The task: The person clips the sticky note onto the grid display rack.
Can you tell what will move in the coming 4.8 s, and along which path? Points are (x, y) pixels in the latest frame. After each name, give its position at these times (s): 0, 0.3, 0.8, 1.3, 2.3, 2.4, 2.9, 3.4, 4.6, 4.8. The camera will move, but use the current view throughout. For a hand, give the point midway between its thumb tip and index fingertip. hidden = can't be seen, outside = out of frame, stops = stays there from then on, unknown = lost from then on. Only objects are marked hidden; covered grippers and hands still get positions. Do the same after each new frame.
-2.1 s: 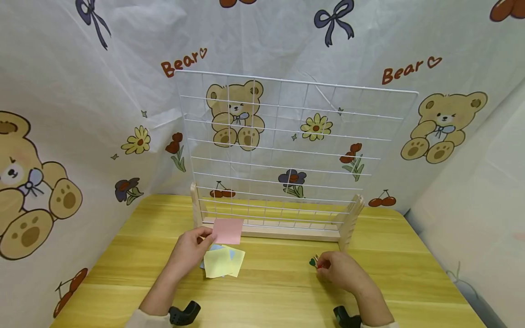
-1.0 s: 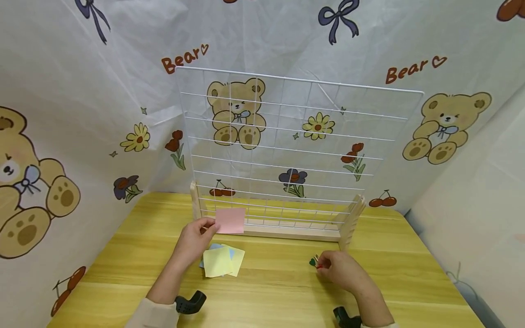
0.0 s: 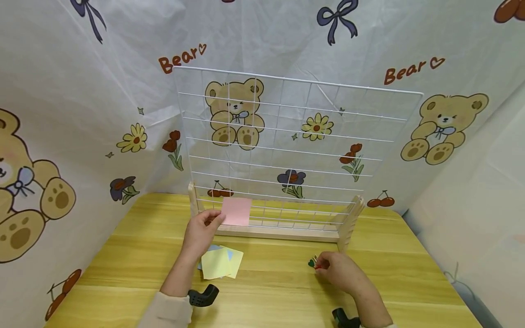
red heart wooden clip: (317, 267) (317, 267) (317, 265) (319, 263) (300, 243) (297, 238) (284, 222) (277, 216) (247, 194) (245, 193)
right hand: (320, 273) (320, 273) (320, 273) (319, 270) (303, 243) (301, 239) (289, 221) (282, 215) (252, 192) (250, 191)

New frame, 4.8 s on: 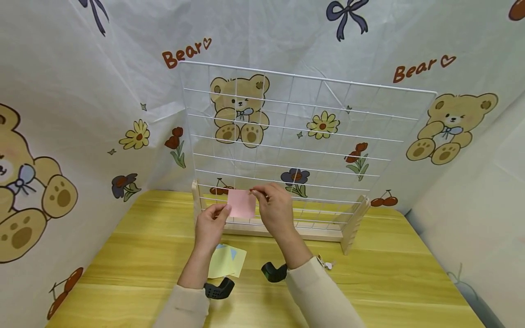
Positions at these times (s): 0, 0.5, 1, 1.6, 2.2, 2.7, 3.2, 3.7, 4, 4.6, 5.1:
left hand: (233, 207) (233, 207) (232, 206) (232, 207) (226, 208) (228, 209) (233, 209) (237, 209) (239, 211) (243, 217) (245, 225)
right hand: (255, 190) (251, 190) (249, 190) (248, 190) (249, 189) (255, 197) (261, 217) (269, 234) (274, 242) (302, 243) (321, 246)

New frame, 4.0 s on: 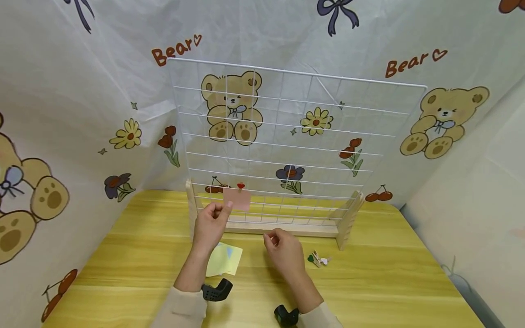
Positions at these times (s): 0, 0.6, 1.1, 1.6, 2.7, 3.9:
left hand: (233, 209) (238, 215) (239, 223) (233, 236) (207, 267) (209, 267)
right hand: (269, 239) (297, 240) (316, 242) (326, 243) (333, 245) (318, 258)

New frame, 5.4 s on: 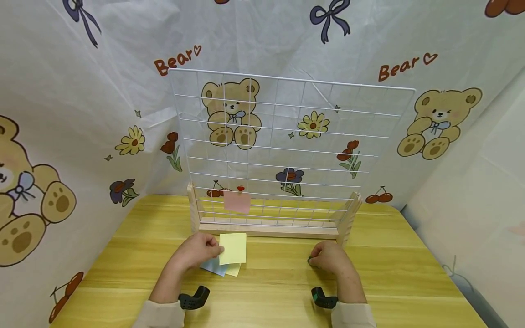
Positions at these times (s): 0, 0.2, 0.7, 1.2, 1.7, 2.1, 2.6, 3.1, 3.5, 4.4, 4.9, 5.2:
yellow sticky note: (233, 249) (235, 247) (239, 240) (242, 237) (244, 229) (250, 226) (256, 220) (265, 216) (269, 213) (273, 206) stops
green heart wooden clip: (310, 260) (309, 259) (309, 254) (311, 249) (310, 248) (310, 249) (310, 246) (309, 244) (312, 244) (310, 243) (308, 235) (306, 229)
left hand: (221, 253) (223, 251) (227, 245) (231, 240) (233, 233) (240, 228) (247, 224) (257, 219) (259, 217) (263, 211) stops
right hand: (315, 263) (315, 263) (314, 258) (315, 252) (315, 252) (314, 252) (313, 250) (314, 250) (314, 248) (314, 247) (310, 239) (308, 231)

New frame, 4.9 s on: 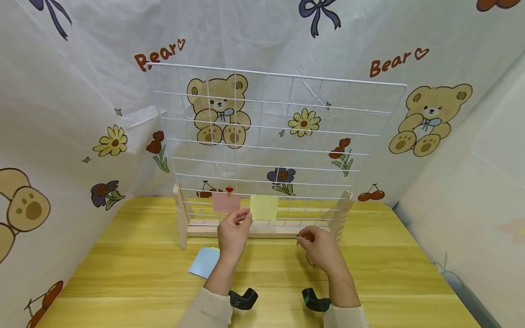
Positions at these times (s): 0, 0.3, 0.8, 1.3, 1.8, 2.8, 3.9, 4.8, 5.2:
green heart wooden clip: (299, 236) (297, 230) (297, 226) (291, 221) (285, 217) (276, 202) (267, 196) stops
right hand: (302, 240) (300, 232) (303, 226) (297, 221) (291, 217) (281, 203) (271, 195) stops

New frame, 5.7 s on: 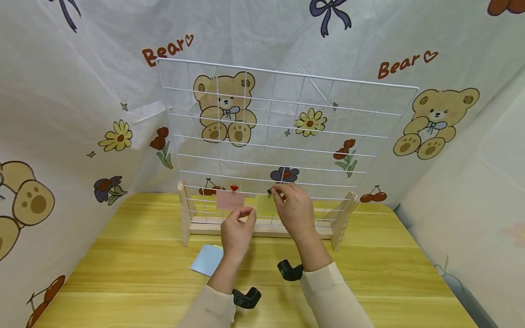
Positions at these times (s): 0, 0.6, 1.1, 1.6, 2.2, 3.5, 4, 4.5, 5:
left hand: (257, 211) (257, 211) (257, 210) (256, 209) (255, 210) (274, 251) (234, 267) (212, 268) (211, 266)
right hand: (275, 190) (278, 204) (278, 216) (277, 230) (302, 237) (330, 245) stops

